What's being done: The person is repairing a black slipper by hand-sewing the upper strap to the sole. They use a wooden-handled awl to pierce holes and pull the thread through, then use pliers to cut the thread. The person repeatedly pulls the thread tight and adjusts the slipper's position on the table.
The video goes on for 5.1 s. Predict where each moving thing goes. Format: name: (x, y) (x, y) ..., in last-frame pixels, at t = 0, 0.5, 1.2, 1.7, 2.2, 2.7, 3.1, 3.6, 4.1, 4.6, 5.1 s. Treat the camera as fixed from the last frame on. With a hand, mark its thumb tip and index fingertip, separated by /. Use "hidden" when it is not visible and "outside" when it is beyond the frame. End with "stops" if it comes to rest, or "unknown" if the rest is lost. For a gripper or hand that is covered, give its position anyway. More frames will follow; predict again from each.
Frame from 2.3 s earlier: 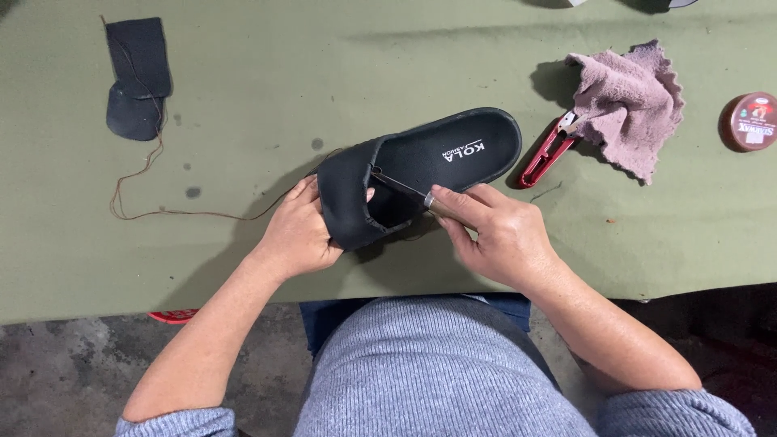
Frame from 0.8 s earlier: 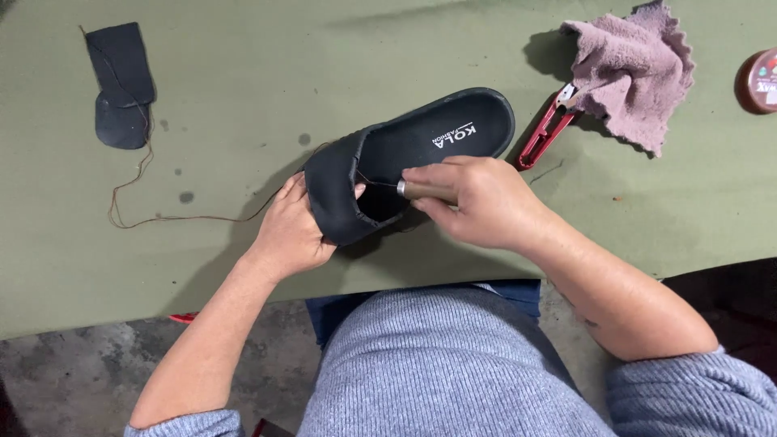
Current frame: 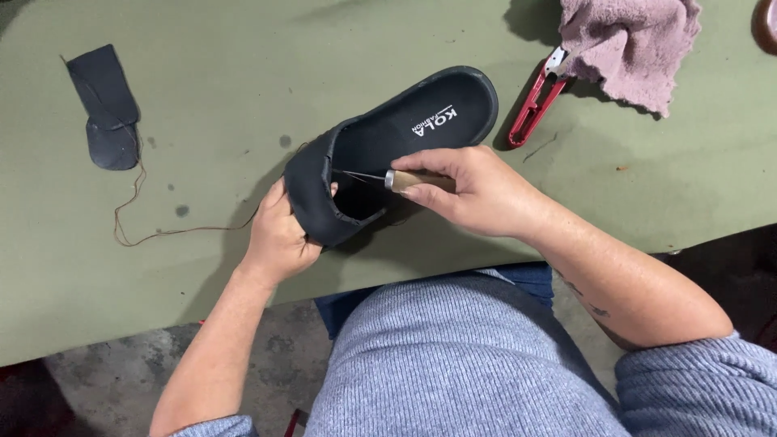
wooden-handled awl: (403, 182) (413, 184) (419, 189) (420, 190) (422, 185) (496, 135) (517, 72) (549, 48) (566, 70) stops
red thread snips: (537, 100) (537, 100) (537, 100) (537, 100) (537, 100) (537, 100) (537, 100) (569, 50) (638, 173) (393, 182) (391, 174)
pink cloth: (631, 44) (631, 44) (631, 44) (631, 44) (631, 44) (631, 44) (631, 44) (613, 5) (619, 31) stops
left hand: (325, 215)/(335, 193) (333, 218)/(336, 181) (338, 220)/(334, 183) (340, 217)/(339, 182) (339, 217)/(338, 181) (340, 218)/(339, 184) (333, 227)/(336, 191) (333, 220)/(337, 188) (325, 219)/(343, 172) (334, 218)/(335, 185) (337, 215)/(334, 190)
right hand: (409, 189)/(393, 167) (419, 196)/(410, 165) (424, 201)/(411, 173) (428, 201)/(416, 177) (427, 193)/(414, 169) (506, 155)/(502, 119) (515, 112)/(548, 57) (570, 96)/(572, 31) (607, 193)/(617, 132) (402, 194)/(392, 158) (396, 189)/(389, 156)

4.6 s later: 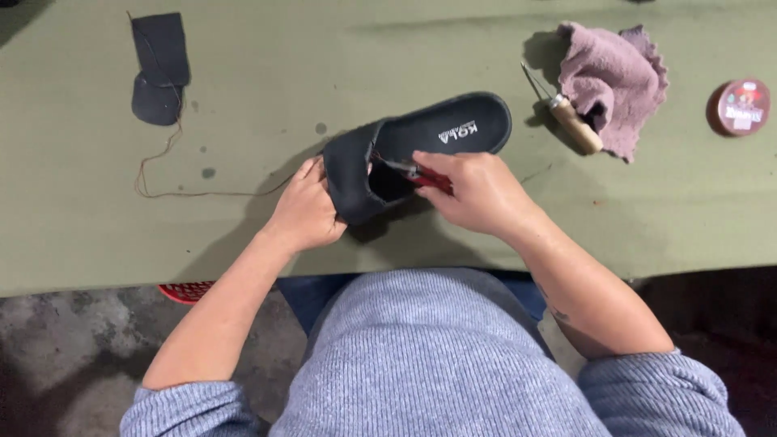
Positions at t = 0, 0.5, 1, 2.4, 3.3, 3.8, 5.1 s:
black slide slipper: (408, 151) (409, 152) (403, 152) (401, 162) (395, 149) stops
red thread snips: (422, 175) (423, 162) (417, 156) (389, 153) (431, 146) (421, 148) (442, 140)
left hand: (353, 204)/(358, 175) (354, 203)/(355, 181) (353, 203)/(355, 179) (349, 179)/(345, 167) (351, 180)/(342, 164) (356, 181)/(350, 159) (337, 175)/(344, 152)
right hand: (423, 190)/(419, 157) (419, 184)/(416, 156) (415, 179)/(410, 152) (425, 171)/(413, 157) (412, 171)/(407, 153) (407, 170)/(406, 162) (430, 168)/(423, 149)

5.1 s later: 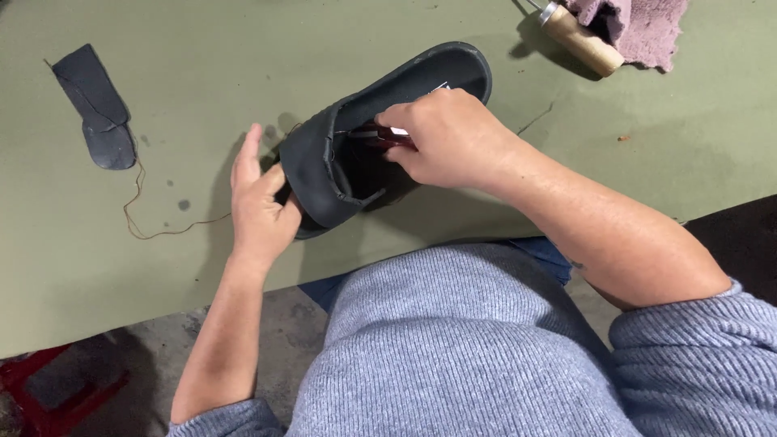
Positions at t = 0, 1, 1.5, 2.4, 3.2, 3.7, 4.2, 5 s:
black slide slipper: (358, 136) (356, 135) (341, 149) (365, 143) (369, 134) stops
red thread snips: (382, 136) (362, 155) (349, 154) (406, 130) (369, 158) (372, 158) (372, 155) (366, 153)
left hand: (305, 179)/(303, 154) (324, 185)/(320, 152) (308, 173)/(305, 157) (294, 167)/(296, 174) (316, 165)/(302, 165) (318, 170)/(310, 144) stops
right hand: (396, 152)/(385, 130) (377, 167)/(368, 148) (357, 166)/(360, 154) (412, 147)/(400, 112) (378, 176)/(373, 154) (378, 174)/(385, 163) (380, 171)/(384, 160) (378, 166)/(377, 154)

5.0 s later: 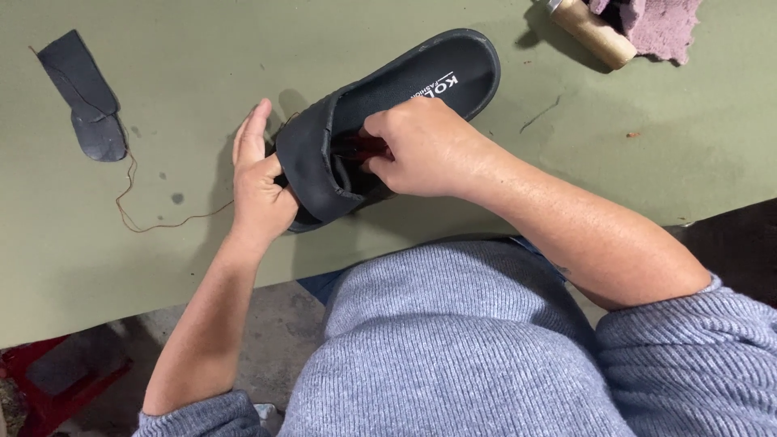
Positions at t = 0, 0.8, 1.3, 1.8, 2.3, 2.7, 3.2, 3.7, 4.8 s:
black slide slipper: (364, 124) (359, 143) (364, 139) (367, 129) (376, 141) (341, 159) (321, 142) (319, 138) (367, 150)
red thread snips: (364, 146) (363, 129) (373, 128) (389, 127) (423, 75) (435, 61) outside stops
long brown thread: (177, 225) (177, 225) (177, 225) (177, 225) (177, 225) (177, 225) (170, 218) (173, 216) (226, 186)
left hand: (319, 165)/(308, 134) (296, 151)/(294, 147) (305, 151)/(310, 149) (295, 141)/(304, 153) (300, 165)/(301, 177) (279, 163)/(280, 175) (247, 148)/(248, 164) (273, 144)/(262, 157) (320, 199)/(303, 204)
right hand: (377, 160)/(375, 147) (354, 151)/(358, 140) (359, 152)/(360, 145) (385, 156)/(407, 135) (388, 117)/(398, 59) (336, 172)/(324, 131) (377, 105)/(366, 68) (351, 113)/(350, 79) (377, 160)/(358, 163)

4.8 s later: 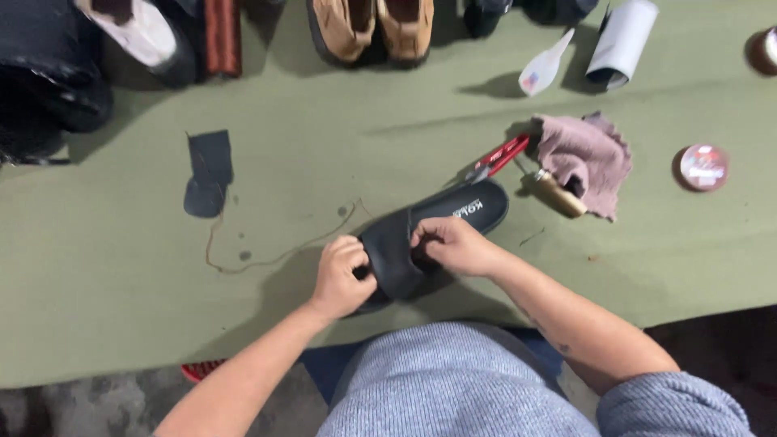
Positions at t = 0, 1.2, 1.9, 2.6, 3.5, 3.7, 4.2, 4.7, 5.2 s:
black slide slipper: (419, 240) (418, 235) (420, 242) (432, 250) (443, 260) (445, 262) (447, 253) (443, 263) (429, 267)
long brown thread: (279, 259) (290, 251) (287, 250) (291, 258) (302, 252) (301, 251) (307, 248) (293, 257) (296, 255)
left hand: (371, 273)/(360, 274) (363, 271)/(365, 273) (379, 283)/(364, 290) (388, 289)/(382, 291) (403, 280)/(409, 262) (408, 281)/(409, 266) (415, 282)/(407, 276) (405, 277)/(412, 280) (370, 293)/(377, 291)
right hand: (427, 247)/(413, 247) (434, 237)/(424, 240) (440, 250)/(431, 255) (456, 270)/(454, 272) (446, 267)/(450, 274) (446, 260)/(461, 272) (449, 274)/(443, 278) (444, 283)/(447, 276) (436, 282)/(435, 276)

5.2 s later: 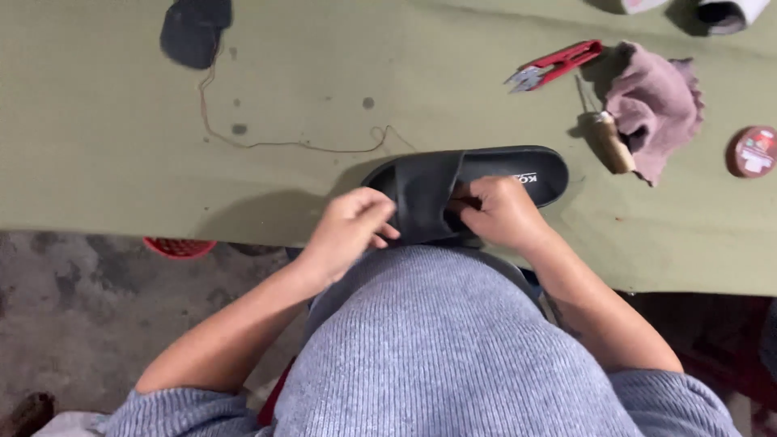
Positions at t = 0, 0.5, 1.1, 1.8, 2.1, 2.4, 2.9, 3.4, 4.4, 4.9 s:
black slide slipper: (459, 191) (472, 197) (447, 144) (422, 150) (420, 153) (435, 149) (431, 143) (431, 149) (444, 156) (445, 159)
long brown thread: (297, 144) (307, 145) (284, 143) (257, 149) (262, 153) (271, 156) (268, 154) (265, 152) (271, 152) (282, 148)
left hand: (388, 206)/(395, 206) (413, 197)/(417, 191) (352, 150)/(347, 164) (351, 171)/(360, 147) (350, 171)/(350, 169) (366, 171)/(355, 176) (367, 168)/(355, 176) (355, 175)/(361, 161) (364, 165)/(367, 169) (377, 192)/(385, 171)
right hand: (460, 209)/(460, 203) (550, 179)/(539, 181) (530, 245)/(526, 205) (415, 160)/(432, 144) (426, 165)/(433, 165) (424, 153)/(416, 154) (423, 155)/(416, 159) (426, 145)/(428, 154) (426, 149)/(417, 146) (431, 148)/(429, 153)

